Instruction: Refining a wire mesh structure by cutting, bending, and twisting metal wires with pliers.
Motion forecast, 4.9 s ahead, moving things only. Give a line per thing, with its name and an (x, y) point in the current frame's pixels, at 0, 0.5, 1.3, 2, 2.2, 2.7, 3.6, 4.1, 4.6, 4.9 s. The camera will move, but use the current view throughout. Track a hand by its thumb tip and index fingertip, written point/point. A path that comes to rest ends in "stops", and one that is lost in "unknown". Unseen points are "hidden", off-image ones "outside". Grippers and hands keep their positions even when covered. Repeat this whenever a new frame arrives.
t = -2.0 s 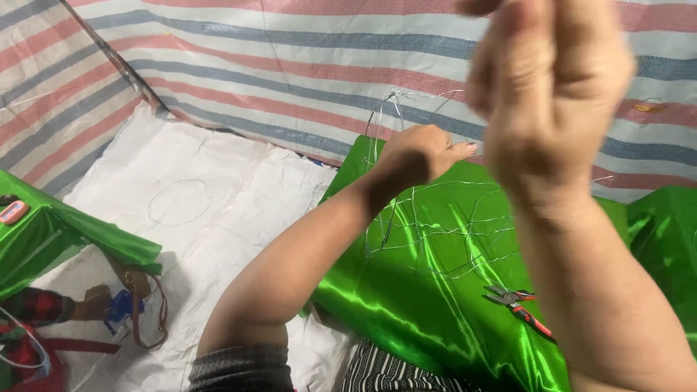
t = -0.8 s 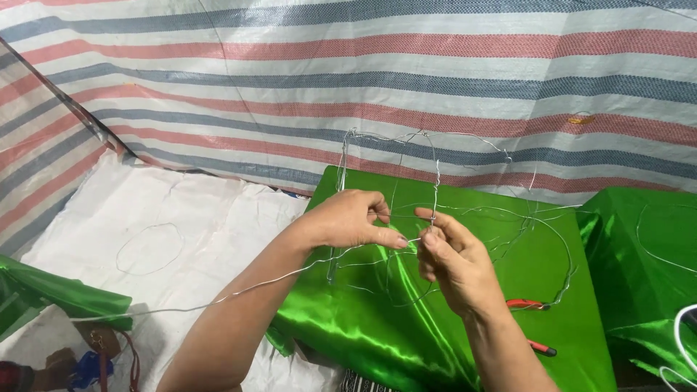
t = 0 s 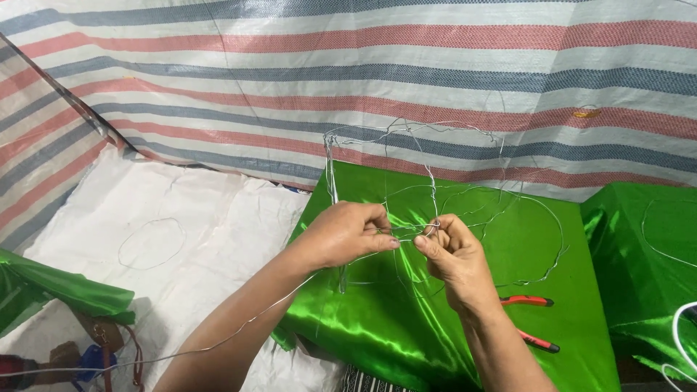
wire mesh frame: (438, 209) (435, 206) (435, 206) (445, 205) (443, 206) (441, 203) (428, 229) (392, 208) (403, 221) (380, 211)
left hand: (398, 244)/(386, 236) (280, 237)/(301, 223) unknown
right hand: (418, 238)/(423, 228) (437, 228)/(441, 224) (437, 219)/(418, 217) (395, 254)/(397, 252) (389, 261)/(397, 260) (391, 269)/(389, 271) (577, 67)/(580, 75) (520, 77)/(524, 77) (528, 70)/(522, 66) (505, 80)/(497, 71)

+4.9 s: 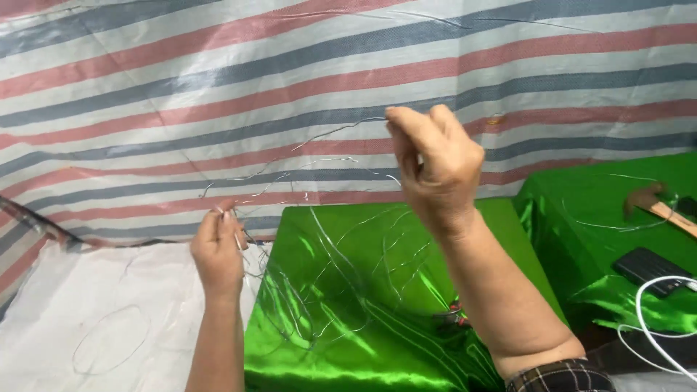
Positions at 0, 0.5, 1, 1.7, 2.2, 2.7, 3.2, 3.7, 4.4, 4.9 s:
wire mesh frame: (327, 250) (343, 249) (340, 246) (361, 250) (377, 278) (338, 292) (315, 282) (340, 290) (337, 278) (357, 286)
left hand: (226, 217)/(236, 204) (250, 224)/(260, 217) (268, 216)/(276, 206) (284, 216)/(297, 217) (247, 224)/(261, 224) (207, 233)/(219, 233) (172, 230)/(186, 224) (175, 236)/(189, 236) (191, 252)/(207, 253) (260, 279)/(278, 290)
right hand: (394, 122)/(386, 116) (394, 128)/(390, 137) (409, 243)/(406, 238) (464, 312)/(451, 303) outside/(389, 358) (430, 241)/(392, 232) (342, 178)/(343, 187) (355, 276)/(367, 263) (383, 191)/(385, 184) (350, 182)/(356, 174)

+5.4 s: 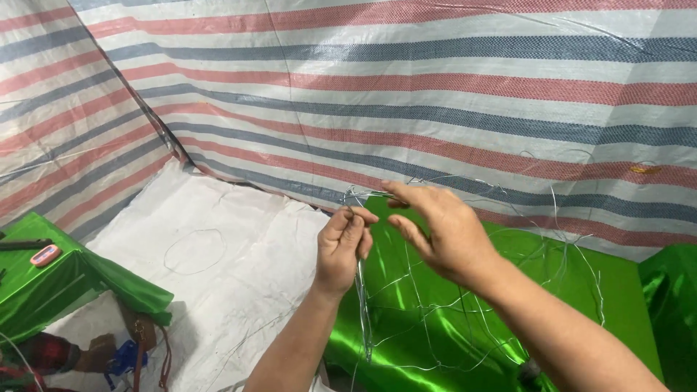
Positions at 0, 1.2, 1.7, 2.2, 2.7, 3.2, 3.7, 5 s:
wire mesh frame: (463, 278) (463, 273) (467, 274) (456, 283) (451, 284) (456, 284) (452, 287) (401, 276)
left hand: (355, 218)/(376, 221) (389, 239)/(404, 249) (399, 246)/(414, 259) (406, 265)/(412, 269) (402, 266)/(407, 272) (408, 259)/(406, 264) (406, 276)/(409, 287) (319, 235)/(326, 233)
right hand: (400, 208)/(391, 185) (394, 231)/(402, 236) (386, 215)/(387, 215) (424, 187)/(415, 189) (466, 250)/(514, 248) (448, 253)/(475, 252) (435, 289)/(456, 284) (689, 138)/(645, 156)

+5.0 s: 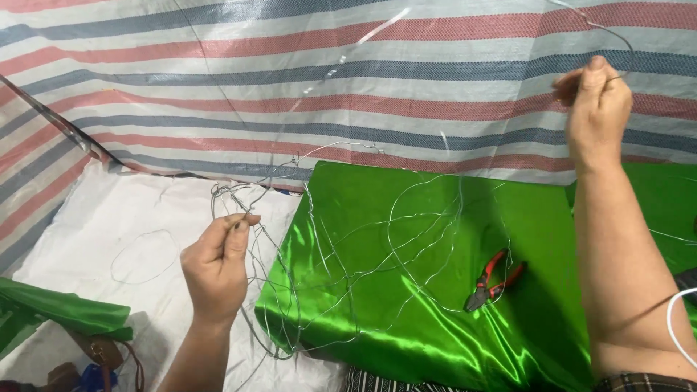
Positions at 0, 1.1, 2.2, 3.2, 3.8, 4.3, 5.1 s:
wire mesh frame: (343, 250) (391, 228) (373, 217) (367, 211) (379, 218) (385, 209) (380, 207)
left hand: (244, 227)/(253, 222) (354, 229)/(365, 212) (380, 229)/(378, 234) (375, 231)/(384, 233) (393, 256)/(397, 265) (397, 226)/(403, 224) (392, 231)/(397, 228)
right hand: (598, 61)/(561, 86) (436, 215)/(429, 208) (415, 215)/(437, 221) (396, 233)/(405, 233) (434, 257)/(433, 226) (515, 288)/(478, 267) (488, 289)/(484, 268)

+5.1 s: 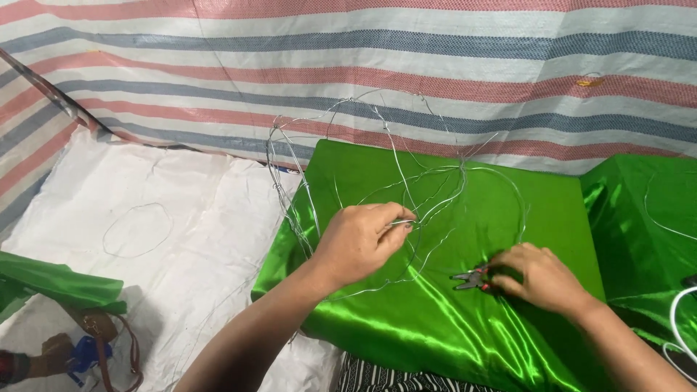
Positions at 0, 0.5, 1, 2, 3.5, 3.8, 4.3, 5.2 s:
red and black pliers: (485, 280) (493, 303) (462, 362) (434, 292) (427, 302) (426, 303) (433, 311) (439, 302)
left hand: (407, 226)/(411, 222) (402, 224)/(407, 222) (405, 224)/(410, 225) (408, 233)/(417, 230) (407, 242)/(415, 245) (410, 244)/(413, 252) (407, 249)/(409, 258) (412, 245)/(415, 251)
right hand: (496, 284)/(493, 261) (510, 322)/(497, 298) (457, 390)/(435, 358) (436, 325)/(409, 302) (433, 327)/(388, 300) (439, 310)/(392, 297) (439, 327)/(393, 294) (446, 299)/(428, 307)

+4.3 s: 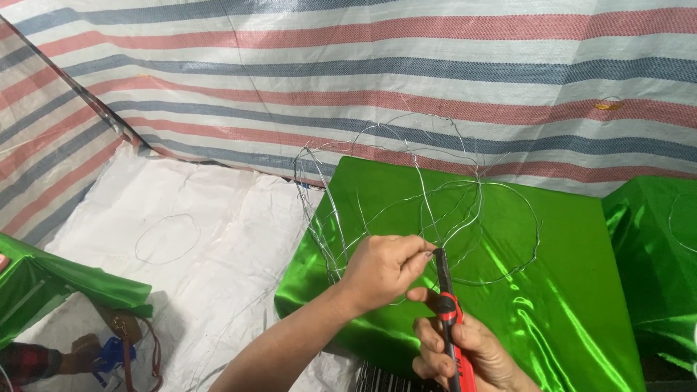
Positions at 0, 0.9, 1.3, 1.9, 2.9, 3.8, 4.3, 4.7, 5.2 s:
red and black pliers: (449, 310) (455, 306) (449, 313) (445, 321) (445, 312) (445, 314) (440, 297) (448, 294) (459, 289)
left hand: (425, 253)/(427, 262) (430, 250)/(433, 257) (427, 255)/(440, 256) (426, 258)/(437, 261) (422, 259)/(419, 267) (431, 262)/(434, 261) (428, 259)/(430, 255) (423, 245)/(421, 256) (429, 253)/(434, 258)
right hand: (454, 325)/(412, 295) (462, 304)/(445, 312) (455, 306)/(441, 321) (462, 326)/(430, 335) (468, 302)/(435, 304) (443, 335)/(424, 297) (416, 333)/(443, 279) (446, 323)/(433, 282) (459, 318)/(444, 286)

